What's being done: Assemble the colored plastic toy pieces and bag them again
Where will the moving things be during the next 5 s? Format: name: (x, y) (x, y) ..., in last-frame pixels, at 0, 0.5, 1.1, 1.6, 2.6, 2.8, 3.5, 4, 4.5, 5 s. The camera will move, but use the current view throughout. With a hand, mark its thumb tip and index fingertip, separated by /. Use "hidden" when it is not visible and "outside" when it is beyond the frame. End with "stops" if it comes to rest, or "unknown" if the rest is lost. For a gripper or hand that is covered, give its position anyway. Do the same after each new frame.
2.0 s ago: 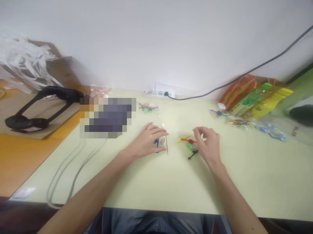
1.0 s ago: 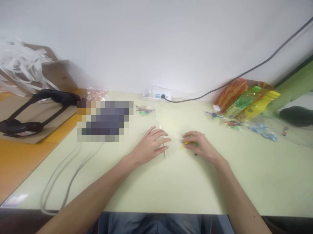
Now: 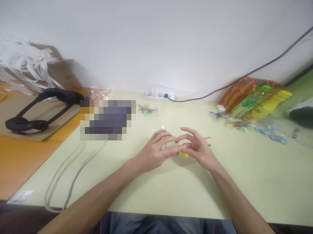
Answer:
yellow plastic toy piece: (183, 153) (176, 148) (173, 141) (175, 140) (174, 146) (175, 150) stops
red plastic toy piece: (205, 138) (205, 138) (205, 138) (205, 138) (205, 138) (205, 138) (201, 141) (201, 137) (209, 126) (177, 148)
left hand: (174, 152)/(185, 148) (176, 152)/(176, 147) (173, 144)/(173, 139) (172, 144)/(173, 142) (171, 149)/(172, 146) (171, 149)/(172, 144) (175, 157)/(179, 150) (173, 153)/(174, 155) (176, 152)/(181, 147) (178, 152)/(177, 145)
right hand: (184, 149)/(181, 130) (181, 141)/(179, 143) (176, 145)/(174, 149) (178, 144)/(180, 152) (176, 151)/(182, 159) (179, 148)/(185, 157) (207, 138)/(202, 139) (209, 138)/(205, 139) (214, 133)/(212, 131) (181, 149)/(177, 149)

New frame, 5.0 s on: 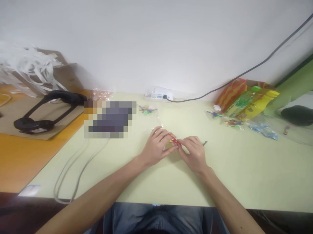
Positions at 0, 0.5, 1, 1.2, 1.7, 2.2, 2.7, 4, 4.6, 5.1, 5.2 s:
red plastic toy piece: (175, 141) (173, 139) (174, 139) (175, 139) (181, 139) (177, 143) (178, 143) (178, 143) (176, 143) stops
left hand: (177, 147)/(175, 141) (175, 143)/(173, 142) (175, 142)/(174, 142) (175, 141)/(174, 141) (178, 144)/(180, 140) (176, 144)/(177, 142) (170, 146)/(172, 137) (169, 147)/(172, 139) (158, 130)/(161, 127) stops
right hand: (179, 144)/(176, 144) (178, 144)/(177, 150) (178, 144)/(179, 151) (180, 142)/(181, 150) (184, 144)/(185, 152) (180, 146)/(182, 152) (178, 145)/(182, 153) (175, 149)/(175, 137) stops

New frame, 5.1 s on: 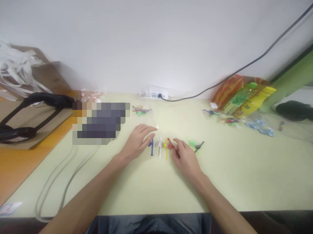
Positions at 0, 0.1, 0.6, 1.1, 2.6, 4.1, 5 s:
red plastic toy piece: (172, 145) (172, 144) (172, 144) (175, 152) stops
green plastic toy piece: (192, 144) (192, 144) (192, 144) (192, 144) (196, 134) (172, 149) (183, 147)
left hand: (154, 135)/(158, 132) (154, 135)/(158, 132) (152, 134)/(157, 131) (152, 135)/(156, 132) (162, 145)/(168, 143) (168, 148)/(172, 148) (181, 149)/(179, 147)
right hand: (176, 150)/(173, 141) (177, 149)/(173, 141) (176, 148)/(173, 141) (200, 138)/(196, 134) (196, 137)/(196, 134) (172, 150)/(171, 154) (189, 153)/(189, 158)

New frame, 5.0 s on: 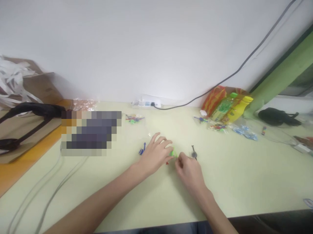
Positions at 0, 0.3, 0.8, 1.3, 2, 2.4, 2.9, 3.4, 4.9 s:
black plastic toy piece: (194, 154) (194, 154) (194, 154) (199, 152) (176, 156) (169, 150) (165, 151) (168, 151) (190, 154)
left hand: (173, 156)/(170, 154) (172, 156)/(170, 153) (170, 151)/(171, 146) (161, 154)/(167, 148) (166, 164)/(176, 159) (164, 158)/(170, 152) (166, 156)/(167, 151) (169, 156)/(168, 152) (183, 159)/(183, 155)
right hand: (180, 161)/(181, 166) (179, 158)/(179, 162) (201, 154)/(200, 148) (199, 152)/(199, 149) (171, 160)/(167, 143) (160, 158)/(163, 138) (167, 157)/(168, 156) (172, 157)/(172, 164) (191, 161)/(197, 172)

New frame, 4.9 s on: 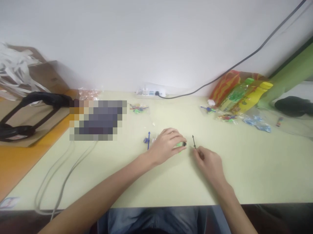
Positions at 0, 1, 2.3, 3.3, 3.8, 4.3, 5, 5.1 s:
black plastic toy piece: (194, 143) (187, 146) stops
blue plastic toy piece: (148, 140) (148, 140) (146, 142) (147, 143) (145, 146) (144, 140) (148, 142) (149, 141)
left hand: (186, 148)/(187, 144) (141, 124)/(145, 122) (146, 142)/(148, 140) (148, 142)/(151, 142) (146, 143)/(148, 143) (145, 137)/(147, 136) (148, 138)/(150, 138) (148, 137)/(150, 137)
right hand: (194, 151)/(201, 161) (197, 145)/(196, 148) (153, 139)/(153, 142) (154, 138)/(154, 140) (154, 138)/(154, 141) (151, 142)/(150, 140) (154, 141)/(145, 140) (154, 141)/(147, 140)

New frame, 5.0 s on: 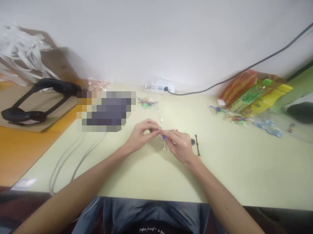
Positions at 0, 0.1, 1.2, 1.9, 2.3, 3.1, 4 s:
blue plastic toy piece: (163, 136) (164, 135) (160, 130) (160, 131) (157, 128) (154, 125) (150, 135)
left hand: (160, 132)/(162, 132) (160, 132)/(162, 132) (162, 139)/(156, 131) (164, 139)/(157, 130) (159, 130)/(156, 125) (156, 127)/(153, 122) (154, 138)/(153, 134)
right hand: (166, 136)/(158, 134) (166, 136)/(159, 134) (167, 136)/(161, 134) (167, 136)/(162, 134) (165, 137)/(159, 128) (163, 139)/(161, 121) (164, 140)/(160, 134)

